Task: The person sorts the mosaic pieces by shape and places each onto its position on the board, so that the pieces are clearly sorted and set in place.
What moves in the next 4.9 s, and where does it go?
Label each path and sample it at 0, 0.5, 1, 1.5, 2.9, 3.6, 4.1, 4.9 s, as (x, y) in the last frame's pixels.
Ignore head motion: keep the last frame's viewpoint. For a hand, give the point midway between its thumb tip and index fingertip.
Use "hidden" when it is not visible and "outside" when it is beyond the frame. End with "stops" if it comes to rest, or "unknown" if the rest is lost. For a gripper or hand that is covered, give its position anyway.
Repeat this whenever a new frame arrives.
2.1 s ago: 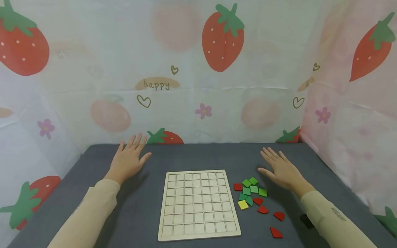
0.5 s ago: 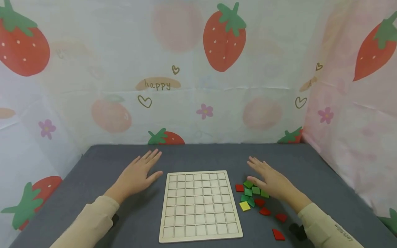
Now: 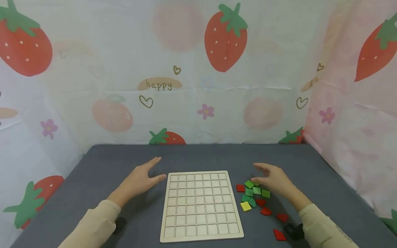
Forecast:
light green square tile: (256, 183) (256, 183) (256, 183) (256, 181) (257, 183) (245, 178) (223, 183) (202, 185)
left hand: (164, 163) (164, 168) (163, 172) (167, 177) (168, 185) stops
right hand: (246, 168) (251, 168) (254, 172) (250, 175) (252, 178) (240, 173) (220, 176) (200, 179)

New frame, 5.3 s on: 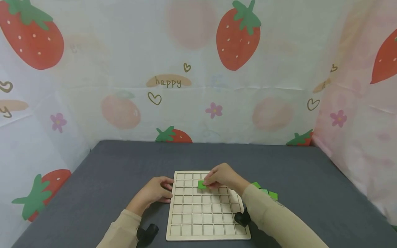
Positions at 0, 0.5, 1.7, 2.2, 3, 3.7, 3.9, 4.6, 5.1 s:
light green square tile: (202, 184) (194, 187) (181, 189) stops
right hand: (201, 178) (193, 180) (181, 182) (180, 183) (180, 184) (191, 174) (200, 172) (227, 173) (238, 174)

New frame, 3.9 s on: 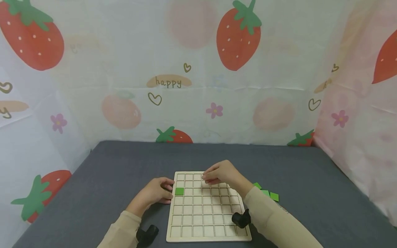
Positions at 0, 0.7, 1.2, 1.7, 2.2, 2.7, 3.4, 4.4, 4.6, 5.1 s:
light green square tile: (257, 185) (257, 185) (257, 185) (257, 185) (257, 185) (257, 185) (256, 186) (256, 182) (252, 182) (241, 182)
right hand: (200, 173) (228, 173) (239, 175) (248, 175) (251, 175) (251, 179) (250, 181) (250, 177) (246, 176) (237, 175)

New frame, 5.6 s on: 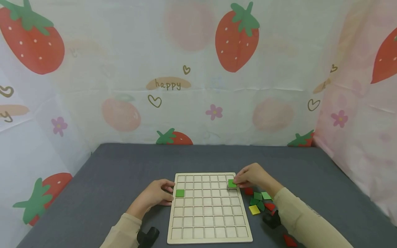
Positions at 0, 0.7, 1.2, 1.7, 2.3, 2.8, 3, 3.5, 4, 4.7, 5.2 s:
light green square tile: (232, 183) (217, 186) (207, 187) (199, 189) (192, 190) (189, 192) stops
right hand: (229, 177) (215, 179) (205, 181) (198, 181) (192, 183) (189, 184) (189, 185) (189, 186) (191, 183) (218, 174) (234, 176)

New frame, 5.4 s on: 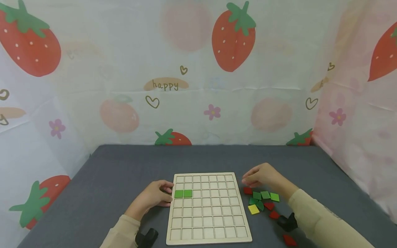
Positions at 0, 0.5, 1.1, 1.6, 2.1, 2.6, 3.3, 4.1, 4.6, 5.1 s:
light green square tile: (275, 197) (275, 197) (275, 197) (275, 197) (274, 197) (275, 197) (265, 189) (230, 186) (216, 186) (206, 188)
right hand: (237, 177) (251, 178) (268, 186) (270, 191) (269, 192) (269, 194) (259, 184) (227, 179) (213, 179) (204, 180)

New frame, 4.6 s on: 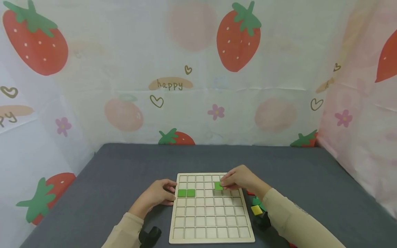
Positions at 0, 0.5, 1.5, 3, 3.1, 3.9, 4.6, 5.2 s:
light green square tile: (219, 186) (209, 187) (200, 191) stops
right hand: (216, 179) (207, 180) (199, 184) (203, 179) (207, 177) (241, 176) (261, 182) (264, 189)

